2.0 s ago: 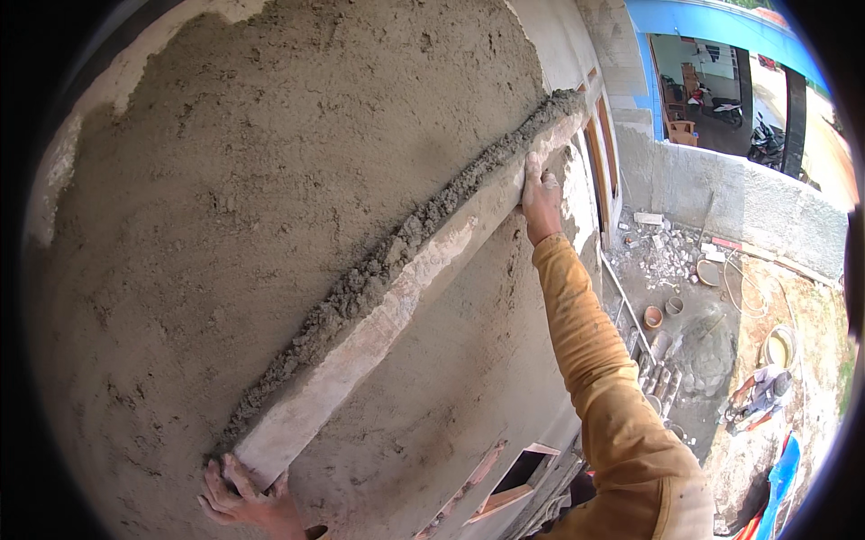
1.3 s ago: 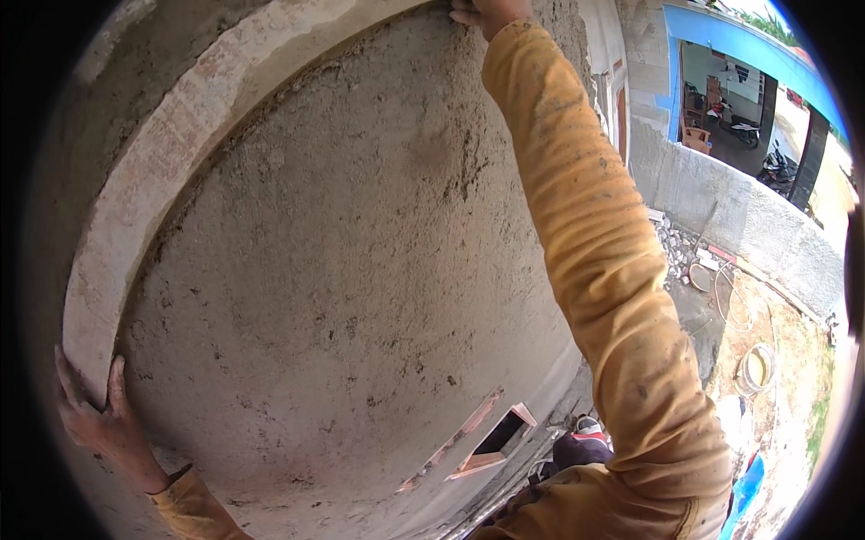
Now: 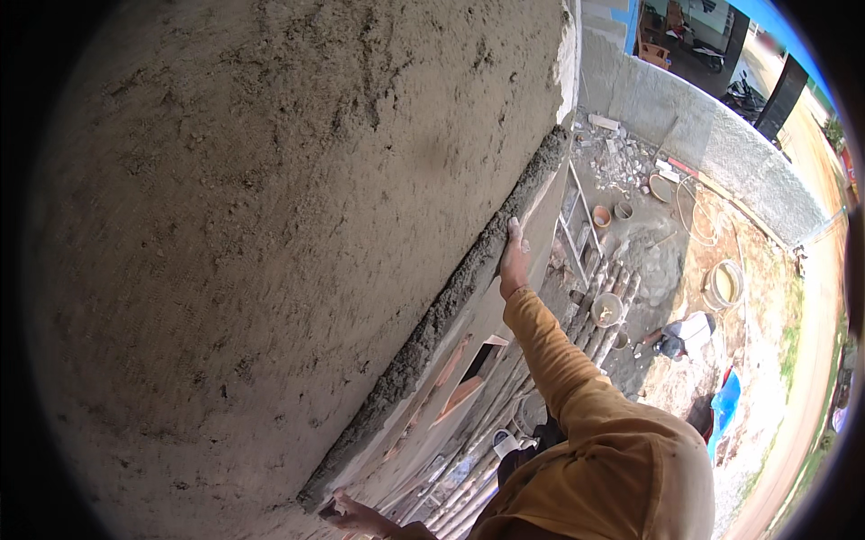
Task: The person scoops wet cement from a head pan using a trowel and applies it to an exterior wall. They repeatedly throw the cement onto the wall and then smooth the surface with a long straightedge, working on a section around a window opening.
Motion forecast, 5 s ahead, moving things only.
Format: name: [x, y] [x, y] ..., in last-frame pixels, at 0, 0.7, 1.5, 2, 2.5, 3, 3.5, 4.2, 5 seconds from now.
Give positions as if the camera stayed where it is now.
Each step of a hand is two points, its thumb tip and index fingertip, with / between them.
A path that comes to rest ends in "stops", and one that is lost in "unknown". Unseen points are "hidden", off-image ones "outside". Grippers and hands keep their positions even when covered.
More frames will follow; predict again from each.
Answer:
long wooden straightedge: [443, 321] [459, 367] [467, 444] [448, 423] [408, 454] [383, 474] [436, 509] [579, 511] [621, 464]
left hand: [333, 497]/[334, 504] [362, 510]/[334, 506] [427, 516]/[362, 494] [461, 438]/[428, 414] outside [248, 530]/outside [247, 534]/outside [237, 533]/outside [234, 532]/outside
right hand: [508, 221]/[503, 236] [541, 236]/[529, 239] [545, 334]/[535, 353] [490, 423]/[462, 377] [427, 476]/[393, 446] [394, 493]/[379, 454] [428, 538]/[470, 487] outside/[702, 516] [646, 466]/[678, 456]

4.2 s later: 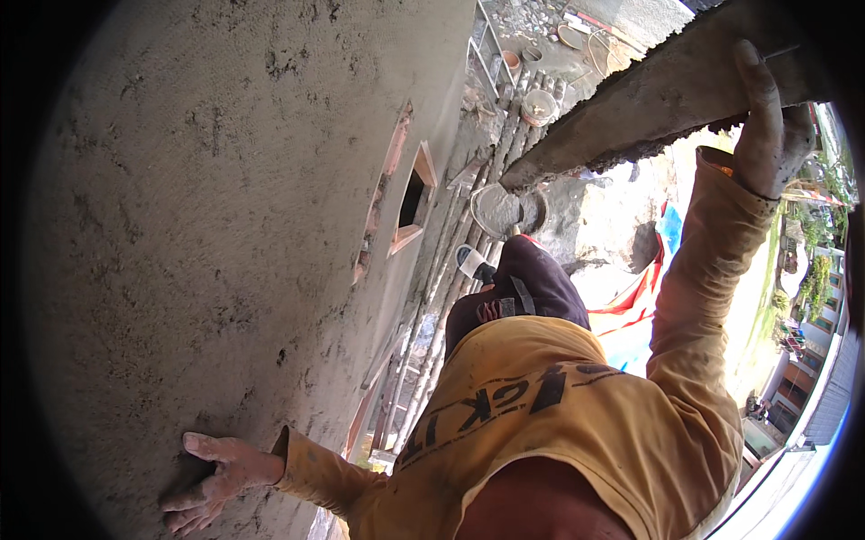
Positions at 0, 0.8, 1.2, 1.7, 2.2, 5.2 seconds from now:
long wooden straightedge: [655, 101] [643, 138] [629, 115] [625, 80] [579, 61] outside
left hand: [188, 432]/[160, 500] [187, 436]/[160, 501] [193, 438]/[161, 499] [192, 440]/[167, 503] [199, 441]/[177, 504] outside
right hand: [743, 37]/[758, 25] [673, 125]/[696, 119] [661, 96]/[677, 90] [637, 68]/[654, 60] [576, 50]/[590, 32] [115, 458]/[83, 454]

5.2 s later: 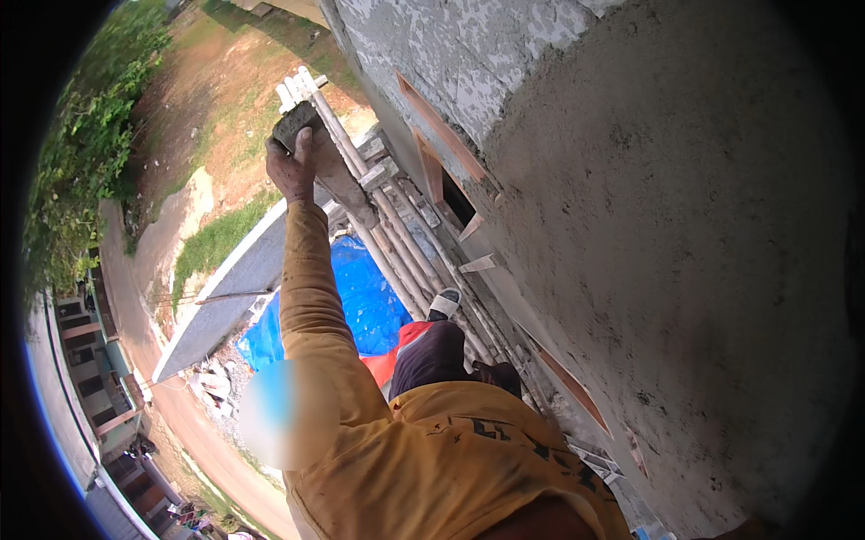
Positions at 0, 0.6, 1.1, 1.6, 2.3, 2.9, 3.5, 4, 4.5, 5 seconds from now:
long wooden straightedge: [324, 162] [407, 56] [422, 92] [642, 437] hidden hidden hidden hidden hidden hidden
left hand: [309, 127]/[289, 133] [418, 62]/[389, 67] [438, 85]/[402, 80] [730, 376]/[776, 356] [759, 357]/[794, 329] [764, 363]/[797, 349] [628, 473]/[647, 463] [597, 444]/[608, 432] [605, 443]/[595, 437] [604, 444]/[610, 425]

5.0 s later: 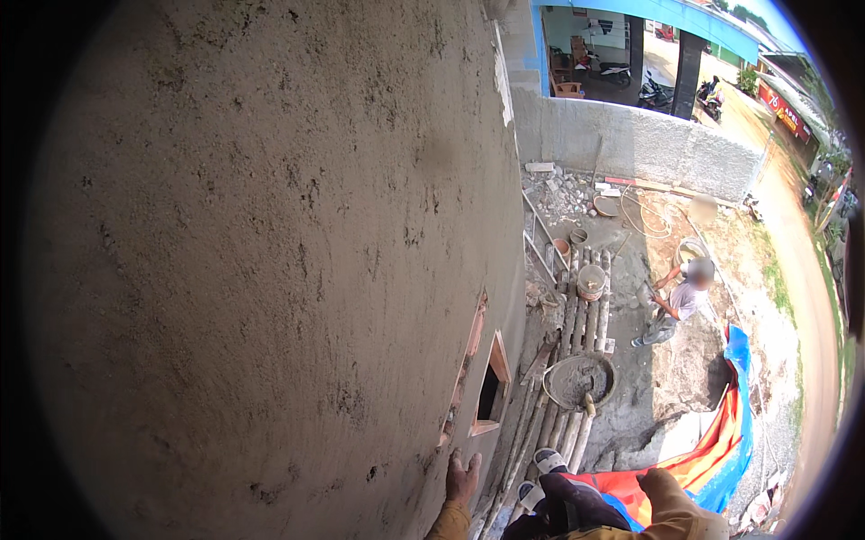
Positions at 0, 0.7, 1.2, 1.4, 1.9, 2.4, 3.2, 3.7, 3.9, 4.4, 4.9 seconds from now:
small white plastic bucket: [591, 281] [591, 281] [591, 281] [589, 283] [584, 304] [584, 336] [596, 330] [596, 336] [594, 336] [592, 332] [581, 333]
left hand: [476, 457]/[457, 450] [472, 403]/[447, 388] [468, 400]/[446, 391] [472, 396]/[446, 390] [470, 394]/[447, 387] stops
right hand: [637, 481]/[639, 476] [594, 342]/[601, 335] [584, 303]/[590, 289] [590, 293]/[596, 281] [595, 316]/[596, 312] [599, 336]/[604, 335] [616, 328]/[616, 323] [615, 335]/[616, 326] [614, 336]/[615, 326] [612, 330]/[612, 321] [594, 327]/[598, 333]

